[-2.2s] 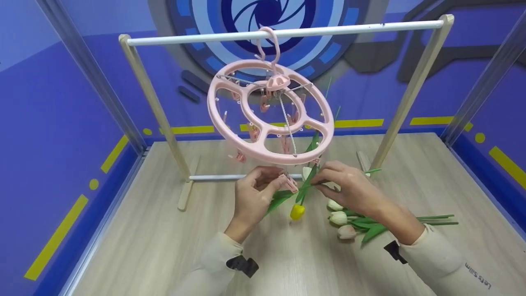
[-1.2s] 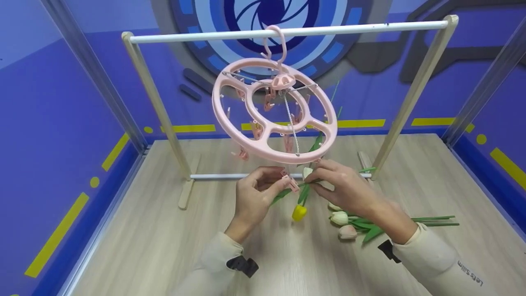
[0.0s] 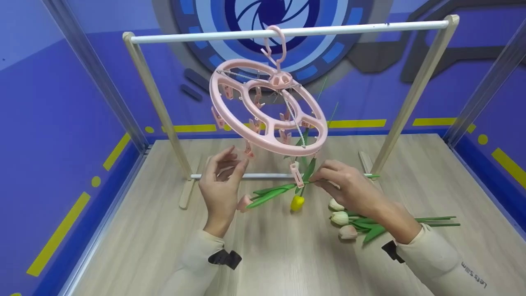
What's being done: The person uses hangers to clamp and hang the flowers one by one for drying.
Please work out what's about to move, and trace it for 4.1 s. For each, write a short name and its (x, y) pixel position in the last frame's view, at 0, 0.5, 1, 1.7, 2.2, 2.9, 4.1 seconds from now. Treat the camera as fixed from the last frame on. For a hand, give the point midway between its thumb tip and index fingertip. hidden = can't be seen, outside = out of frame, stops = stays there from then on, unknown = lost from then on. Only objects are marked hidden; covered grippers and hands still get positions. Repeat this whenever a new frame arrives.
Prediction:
pink tulip: (306, 183) (308, 183) (307, 183) (313, 180) (320, 176) (320, 165) (320, 165)
left hand: (244, 159) (249, 155) (251, 158) (258, 164) (265, 169) (270, 173) (270, 174)
right hand: (315, 187) (315, 188) (316, 188) (321, 186) (324, 182) (333, 193) (384, 211)

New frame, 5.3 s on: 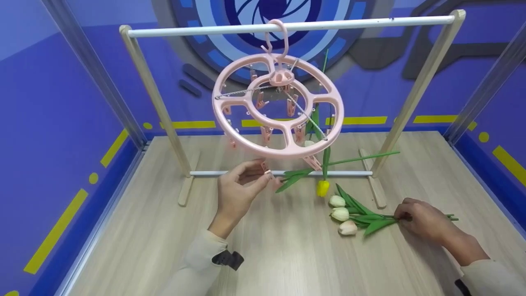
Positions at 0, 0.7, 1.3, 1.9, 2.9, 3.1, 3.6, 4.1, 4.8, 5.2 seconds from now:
pale pink and cream tulip: (394, 220) (390, 214) (382, 210) (374, 204) (335, 196) (327, 191) (311, 184) (305, 182) (302, 181) (301, 180)
left hand: (271, 171) (271, 171) (270, 171) (273, 171) (284, 172) (284, 171) (287, 171) stops
right hand: (399, 224) (395, 216) (385, 214) (376, 210) (343, 198) (335, 194) (319, 188) (311, 186) (308, 185) (306, 186)

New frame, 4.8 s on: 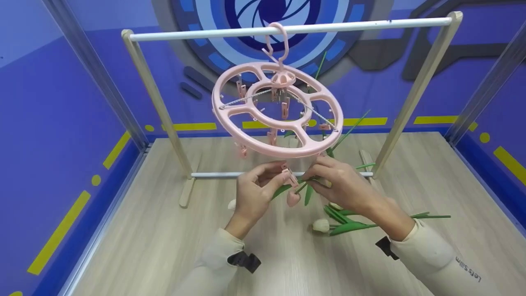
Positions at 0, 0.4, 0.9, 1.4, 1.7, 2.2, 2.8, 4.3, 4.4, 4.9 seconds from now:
pale pink and cream tulip: (302, 182) (302, 182) (299, 181) (300, 180) (302, 180) (305, 179) (312, 176) (321, 163) stops
left hand: (290, 172) (289, 170) (273, 160) (242, 148) (249, 147) (251, 149) (254, 153) (280, 170) stops
right hand: (309, 186) (306, 187) (308, 185) (315, 183) (316, 182) (317, 183) (321, 180) (343, 189) (349, 190) (373, 197)

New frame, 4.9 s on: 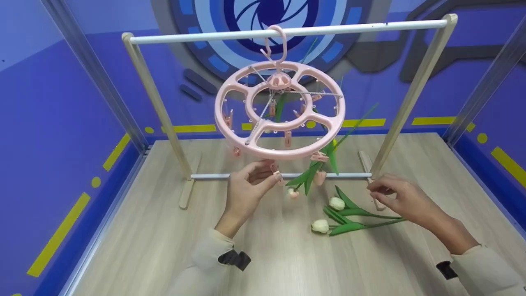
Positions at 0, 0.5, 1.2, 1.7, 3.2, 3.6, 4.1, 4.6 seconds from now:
white tulip: (377, 225) (377, 225) (376, 225) (376, 228) (351, 211) (332, 198) (313, 188) (306, 183)
right hand: (372, 197) (383, 205) (386, 226) (388, 231) (358, 213) (341, 202) (324, 192) (315, 188)

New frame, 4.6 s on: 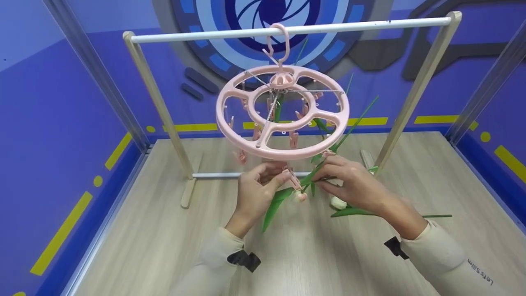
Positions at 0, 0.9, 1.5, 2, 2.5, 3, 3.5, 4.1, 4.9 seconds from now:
white tulip: (308, 183) (307, 184) (304, 179) (305, 180) (307, 180) (308, 178) (315, 175) (328, 167) (326, 161)
left hand: (291, 172) (291, 172) (268, 161) (241, 154) (247, 154) (246, 152) (257, 160) (270, 170) (275, 174)
right hand: (317, 187) (314, 186) (316, 184) (320, 183) (322, 184) (322, 183) (324, 179) (322, 181) (351, 194)

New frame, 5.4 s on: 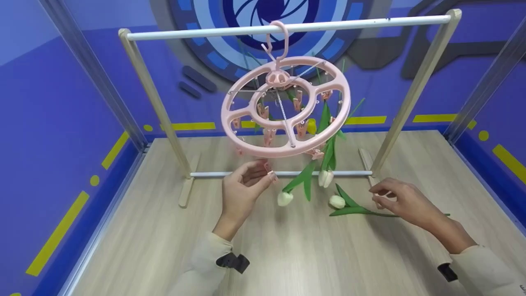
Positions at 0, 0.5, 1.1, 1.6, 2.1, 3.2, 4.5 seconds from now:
white tulip: (383, 215) (383, 215) (384, 215) (383, 213) (379, 203) (341, 196) (306, 183)
left hand: (274, 172) (274, 172) (273, 172) (273, 172) (275, 171) (280, 174) (286, 174)
right hand: (373, 199) (383, 210) (394, 219) (394, 220) (385, 210) (344, 200) (310, 187)

